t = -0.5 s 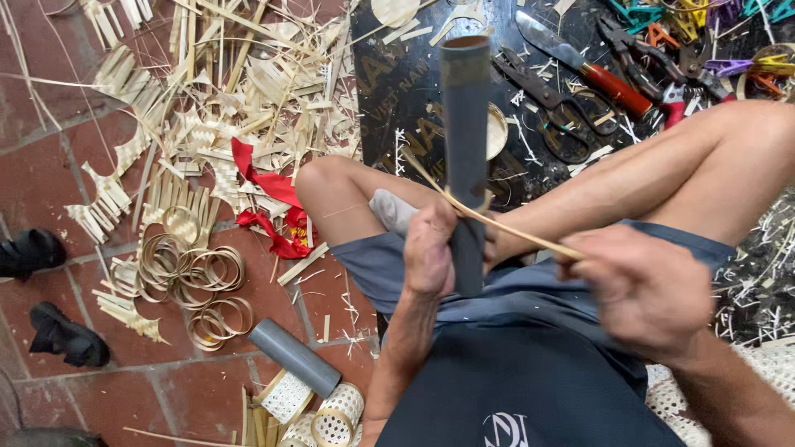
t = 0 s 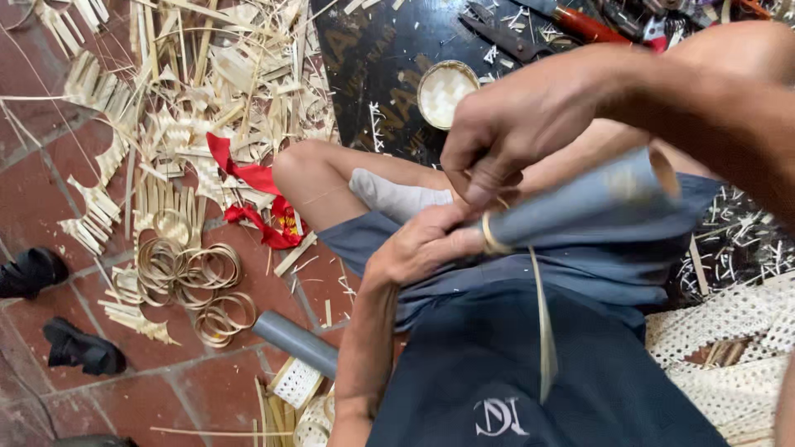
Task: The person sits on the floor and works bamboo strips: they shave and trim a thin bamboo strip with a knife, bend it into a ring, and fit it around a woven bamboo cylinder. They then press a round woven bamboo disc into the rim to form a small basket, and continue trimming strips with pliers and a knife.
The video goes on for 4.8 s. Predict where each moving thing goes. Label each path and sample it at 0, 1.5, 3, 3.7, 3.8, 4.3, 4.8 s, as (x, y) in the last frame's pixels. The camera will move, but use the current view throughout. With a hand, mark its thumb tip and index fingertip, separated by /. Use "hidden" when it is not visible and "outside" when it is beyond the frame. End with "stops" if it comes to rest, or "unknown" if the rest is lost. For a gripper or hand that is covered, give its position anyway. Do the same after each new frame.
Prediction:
slim grey plastic pipe: (565, 206) (308, 248) hidden (315, 257) stops
thin bamboo strip: (492, 233) (367, 150) (362, 253) (371, 166) (368, 172) (373, 191) (375, 208)
black pliers: (621, 17) (621, 17) (621, 17) (592, 11) (559, 110) (517, 207) (509, 237)
left hand: (482, 242)/(498, 219) (330, 262)/(323, 258) (365, 265)/(374, 248) (421, 174)/(426, 163) (427, 181)/(432, 172) (456, 201)/(450, 194) (447, 224)/(439, 227)
right hand: (481, 207)/(498, 199) (347, 188)/(318, 170) (549, 50)/(557, 32) (597, 40)/(584, 45) (565, 128)/(553, 116) (544, 228)/(542, 222) (541, 265)/(544, 263)

